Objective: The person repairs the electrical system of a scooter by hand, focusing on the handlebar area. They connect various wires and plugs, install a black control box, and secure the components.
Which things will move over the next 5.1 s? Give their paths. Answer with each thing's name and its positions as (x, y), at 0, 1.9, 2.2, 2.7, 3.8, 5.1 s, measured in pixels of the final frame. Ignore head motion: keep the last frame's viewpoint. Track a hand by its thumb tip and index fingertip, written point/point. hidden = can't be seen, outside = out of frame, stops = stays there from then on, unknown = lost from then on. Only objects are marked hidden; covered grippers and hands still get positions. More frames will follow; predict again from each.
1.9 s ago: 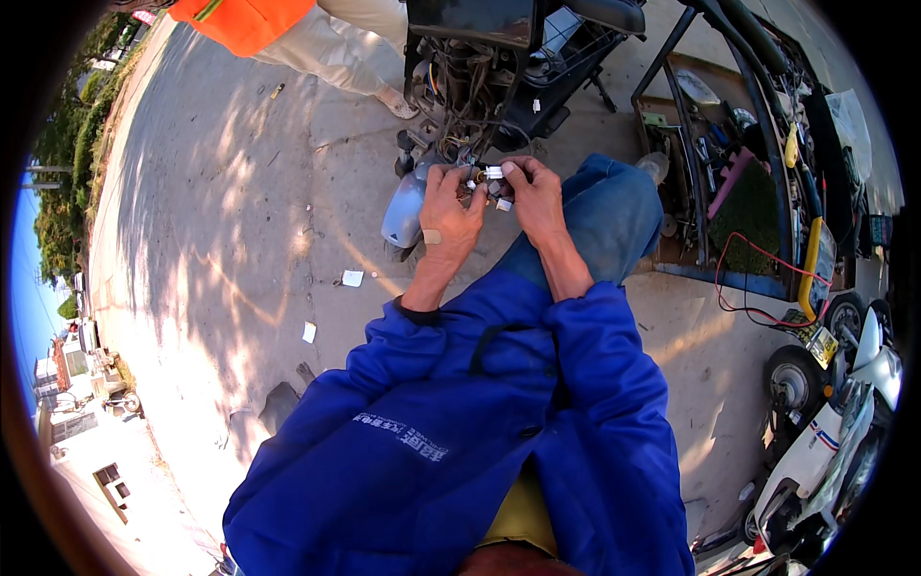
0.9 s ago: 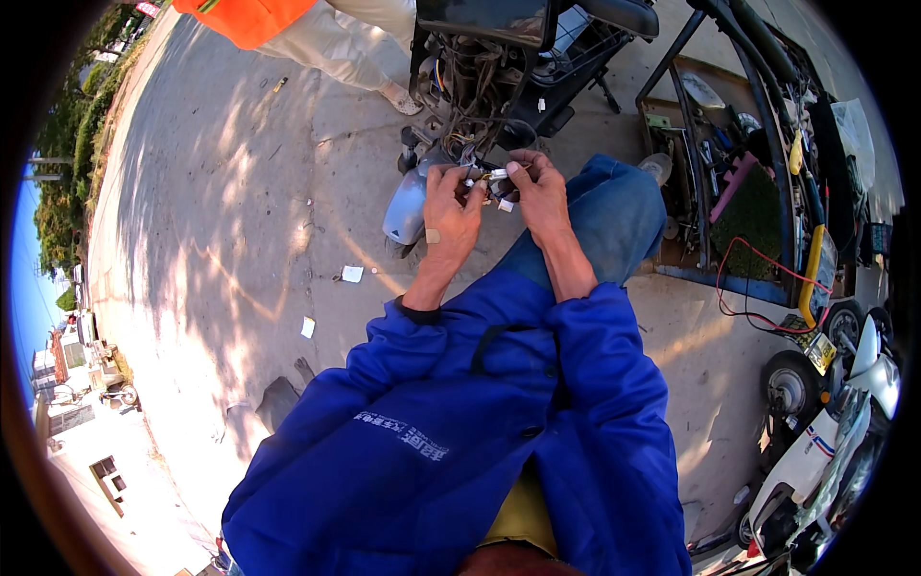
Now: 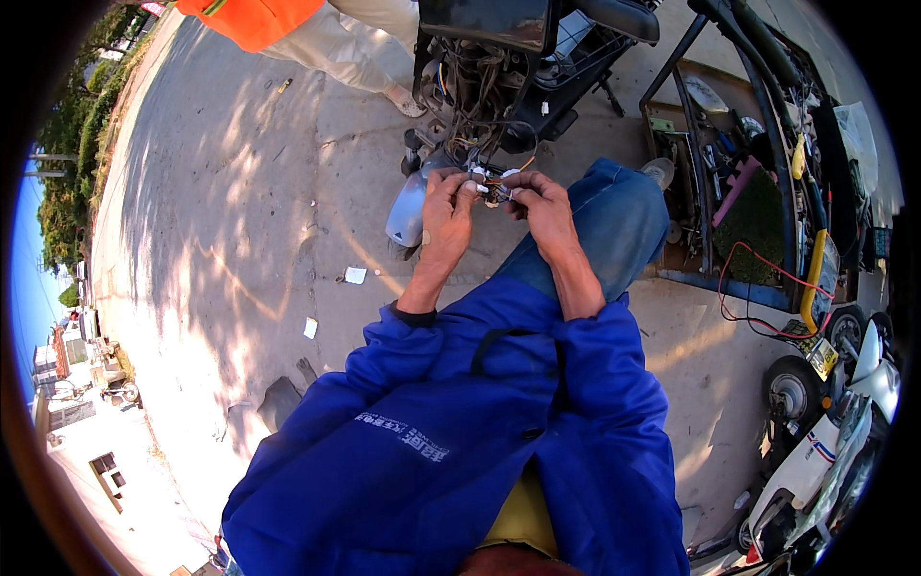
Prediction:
left hand: (471, 186)/(473, 180) (480, 192)/(480, 175) (478, 185)/(476, 174) (494, 188)/(494, 175) (579, 186)/(578, 174) (555, 213)/(559, 195)
right hand: (516, 191)/(503, 183) (506, 180)/(497, 174) (502, 180)/(495, 175) (495, 190)/(494, 176) (526, 212)/(528, 192) (529, 214)/(529, 192)

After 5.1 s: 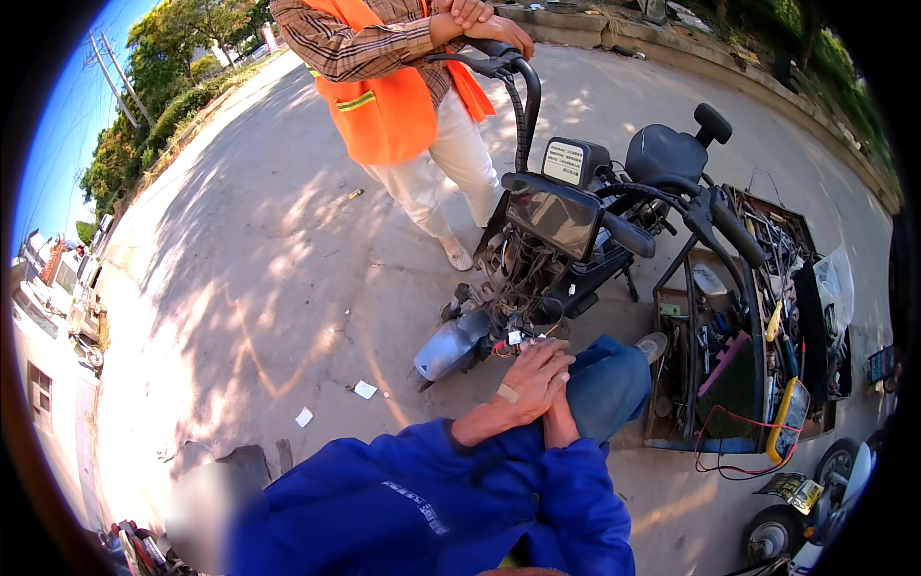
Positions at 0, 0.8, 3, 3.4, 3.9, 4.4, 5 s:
left hand: (564, 374)/(570, 361) (585, 352)/(585, 344) (580, 386)/(590, 366) (583, 385)/(594, 361) (584, 381)/(592, 356) (569, 374)/(579, 349) (554, 354)/(566, 337)
right hand: (542, 374)/(546, 357) (530, 357)/(531, 339) unknown

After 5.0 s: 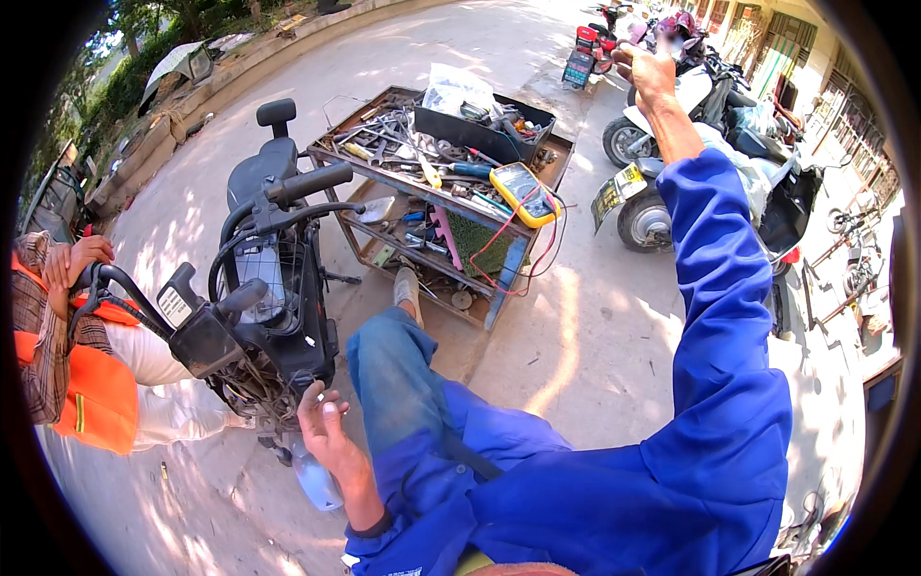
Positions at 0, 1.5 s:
left hand: (326, 404)/(318, 386) (249, 464)/(214, 466)
right hand: (619, 45)/(648, 31) (293, 403)/(202, 347)

